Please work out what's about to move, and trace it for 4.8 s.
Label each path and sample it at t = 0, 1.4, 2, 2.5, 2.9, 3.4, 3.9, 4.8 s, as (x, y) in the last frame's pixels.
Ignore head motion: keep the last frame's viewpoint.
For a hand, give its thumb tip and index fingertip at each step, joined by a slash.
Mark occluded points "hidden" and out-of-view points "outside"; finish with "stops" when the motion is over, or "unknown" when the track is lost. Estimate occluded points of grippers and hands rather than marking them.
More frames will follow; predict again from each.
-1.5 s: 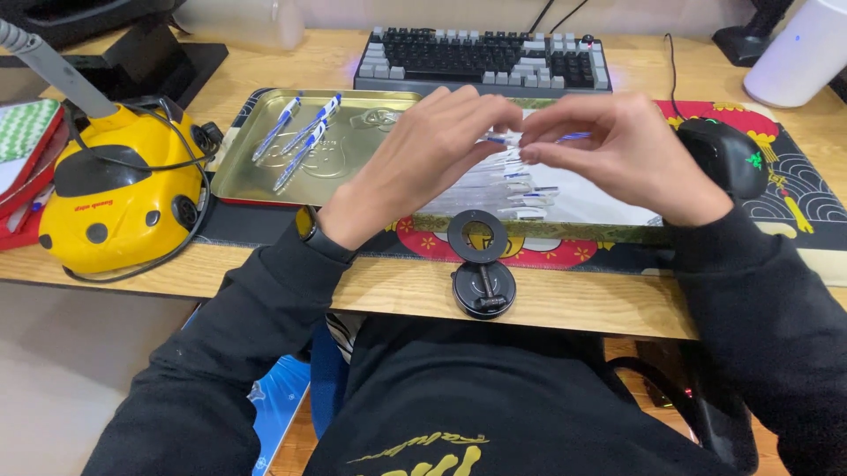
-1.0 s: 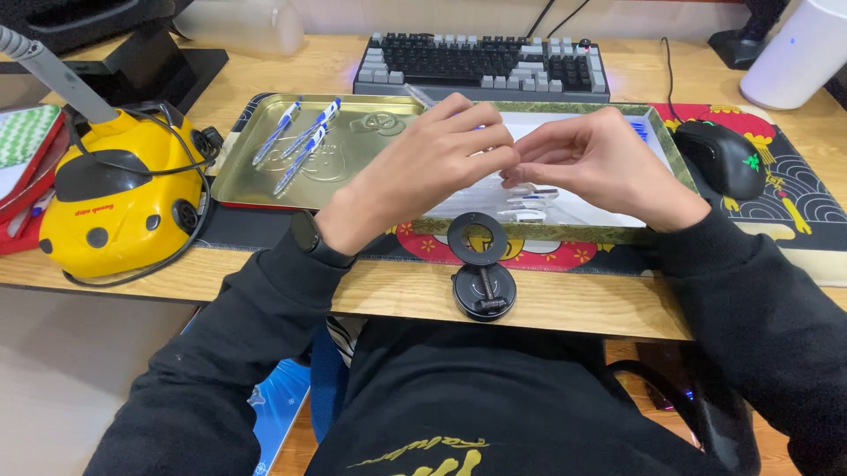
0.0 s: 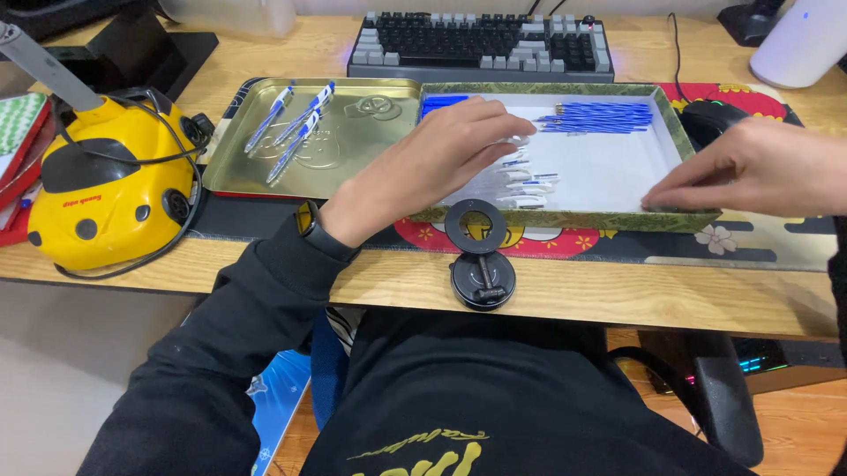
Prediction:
clear pen barrel with white clip: (492, 140) (454, 152) (454, 152) (454, 152) (454, 152) (454, 152) (454, 152) hidden
blue and white ballpoint pen: (294, 147) (294, 147) (294, 147) (325, 143) (348, 140) (375, 137) (415, 75) (481, 110)
left hand: (511, 150)/(530, 132) (425, 100)/(427, 69) (387, 148)/(394, 169) (378, 140)/(363, 111) (373, 136)/(376, 140) (368, 141)/(385, 127) (420, 73)/(431, 62) (482, 119)/(495, 95)
right hand: (666, 208)/(645, 205) (491, 137)/(481, 112) (496, 134)/(481, 114) (505, 124)/(481, 118) (510, 119)/(479, 119) (511, 126)/(482, 113) (512, 123)/(482, 129) (485, 162)/(493, 183)

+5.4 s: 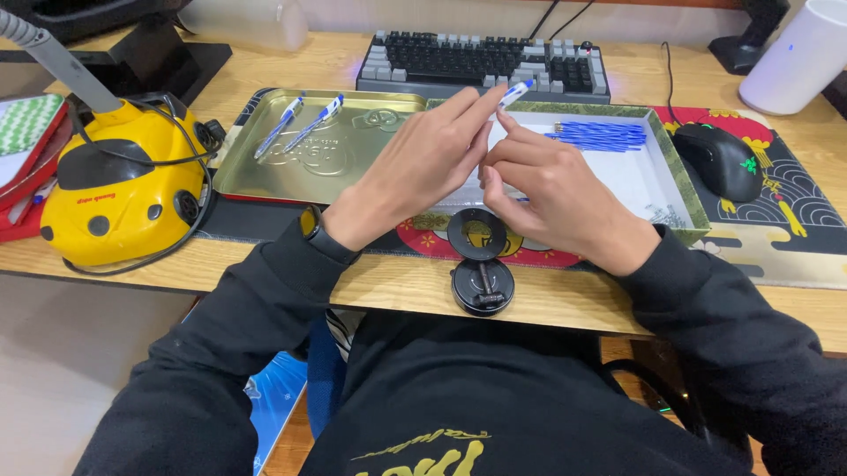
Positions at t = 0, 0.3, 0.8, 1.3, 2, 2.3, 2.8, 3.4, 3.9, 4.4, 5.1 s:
blue and white ballpoint pen: (498, 107) (498, 119) (512, 108) (511, 136) (476, 133) (476, 132) (475, 125) (435, 75) (436, 81) (446, 87) (449, 89)
small metal spring: hidden hidden hidden hidden hidden (578, 170) (578, 170) hidden hidden hidden (595, 221)
left hand: (488, 125)/(509, 86) (461, 144)/(505, 102) (494, 124)/(516, 92) (517, 146)/(536, 118) (479, 123)/(518, 104) (476, 124)/(515, 103) (471, 120)/(513, 90) (433, 73)/(459, 46) (437, 74)/(458, 60) (447, 81)/(466, 69) (449, 82)/(467, 75)
right hand: (485, 169)/(498, 196) (494, 169)/(515, 203) (580, 76)/(553, 137) (538, 95)/(570, 167) (593, 126)/(593, 130) (593, 149)/(590, 146) (587, 139)/(591, 136) (438, 112)/(435, 91) (461, 110)/(462, 105) (573, 197)/(565, 194) (602, 223)/(599, 229)

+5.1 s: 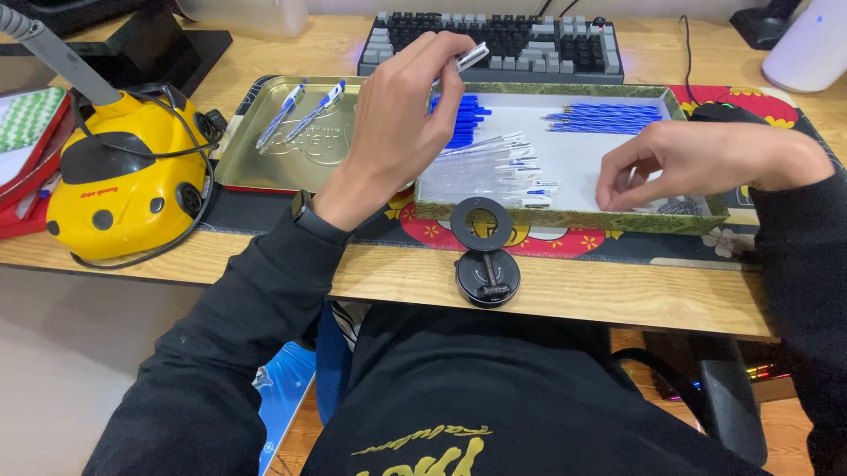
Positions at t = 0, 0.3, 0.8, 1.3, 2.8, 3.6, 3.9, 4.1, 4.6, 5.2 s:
blue and white ballpoint pen: (450, 70) (456, 75) (483, 123) (498, 131) hidden hidden hidden hidden hidden hidden
left hand: (451, 62)/(469, 55) (458, 66)/(475, 59) (498, 122)/(523, 133) (496, 135)/(542, 139) (491, 131)/(526, 125) (493, 137)/(525, 135) (495, 136)/(525, 135) (495, 135)/(529, 130) (496, 137)/(522, 135) (497, 139)/(520, 140)
right hand: (614, 209)/(611, 215) (628, 209)/(624, 217) (548, 157)/(528, 149) (573, 153)/(559, 143) (579, 193)/(567, 185) (590, 134)/(584, 135) (559, 187)/(531, 146) (548, 181)/(526, 142) (566, 163)/(554, 142) (638, 209)/(611, 204)

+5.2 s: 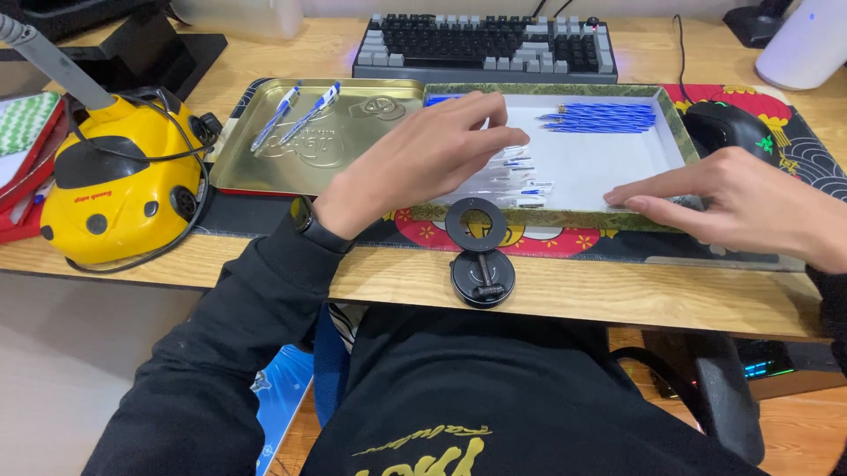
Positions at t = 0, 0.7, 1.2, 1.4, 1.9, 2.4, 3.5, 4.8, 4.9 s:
blue and white ballpoint pen: hidden hidden hidden hidden (514, 154) (528, 159) (469, 144) stops
blue and white ballpoint pen: (310, 112) (310, 112) (310, 112) (310, 112) (310, 112) (310, 112) (324, 98) (423, 67) (474, 86)
left hand: (492, 139)/(515, 139) (498, 145)/(527, 137) (497, 141)/(527, 144) (508, 142)/(525, 133) (531, 164)/(552, 142) (556, 171)/(578, 145) (344, 125)/(336, 129) (410, 104)/(431, 58) (423, 131)/(491, 65)
right hand: (634, 207)/(608, 203) (596, 156)/(596, 174) (522, 154)/(515, 147) (529, 150)/(526, 143) (672, 187)/(645, 181) (619, 161)/(596, 168) (543, 145)/(531, 152) (561, 97)/(533, 133) (558, 97)/(535, 85)

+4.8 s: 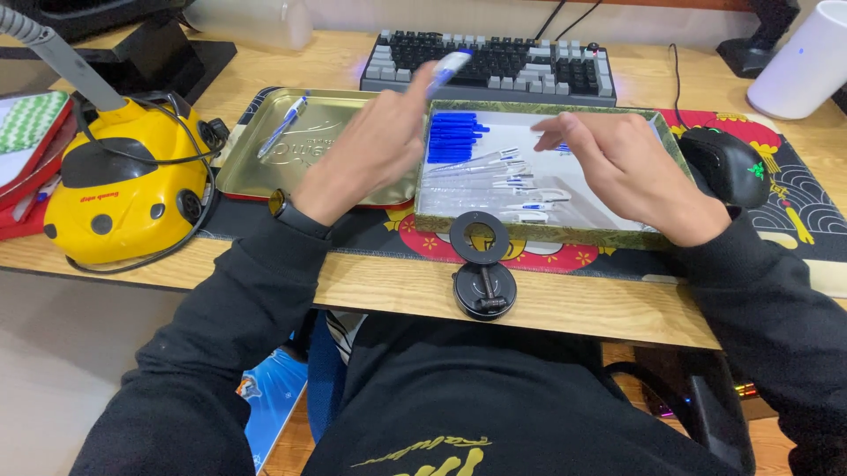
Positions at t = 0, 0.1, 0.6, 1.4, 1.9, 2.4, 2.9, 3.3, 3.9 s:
blue and white ballpoint pen: (434, 83) (484, 103) (499, 148) (490, 127) (490, 129) (493, 134) (505, 137) (516, 119) (505, 123)
left hand: (417, 117)/(439, 74) (430, 144)/(498, 84) (504, 160)/(508, 140) (497, 132)/(487, 146) (499, 132)/(513, 139) (499, 138)/(523, 115) (486, 155)/(523, 108) (459, 132)/(520, 96) (497, 124)/(520, 105)
right hand: (565, 117)/(536, 151) (562, 117)/(539, 105) (538, 139)/(533, 138) (545, 145)/(523, 153) (541, 152)/(517, 163) (523, 164)/(503, 178) (523, 152)/(510, 168) (555, 132)/(544, 169) (548, 97)/(565, 155)

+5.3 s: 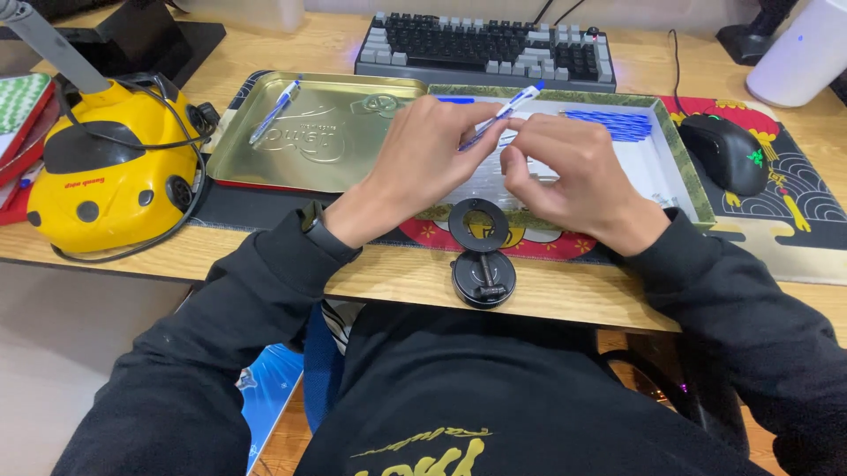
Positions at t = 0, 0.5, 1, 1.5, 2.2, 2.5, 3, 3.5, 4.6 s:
blue and white ballpoint pen: (500, 115) (493, 118) (485, 122) (483, 124) (498, 110) (522, 118) (525, 127) (507, 126) hidden
blue ink refill: hidden hidden hidden hidden hidden hidden (549, 128) (581, 108) hidden
left hand: (496, 120)/(512, 105) (491, 123)/(504, 111) (486, 126)/(497, 115) (472, 142)/(474, 124) (497, 119)/(488, 113) (472, 133)/(541, 101) (489, 138)/(535, 110) (458, 145)/(525, 112) (485, 157)/(532, 131)
right hand: (510, 145)/(517, 173) (520, 125)/(526, 161) (498, 137)/(509, 169) (481, 148)/(493, 182) (533, 70)/(556, 147) (539, 80)/(587, 144) (543, 112)/(567, 159) (585, 113)/(576, 117) (487, 104)/(494, 97)

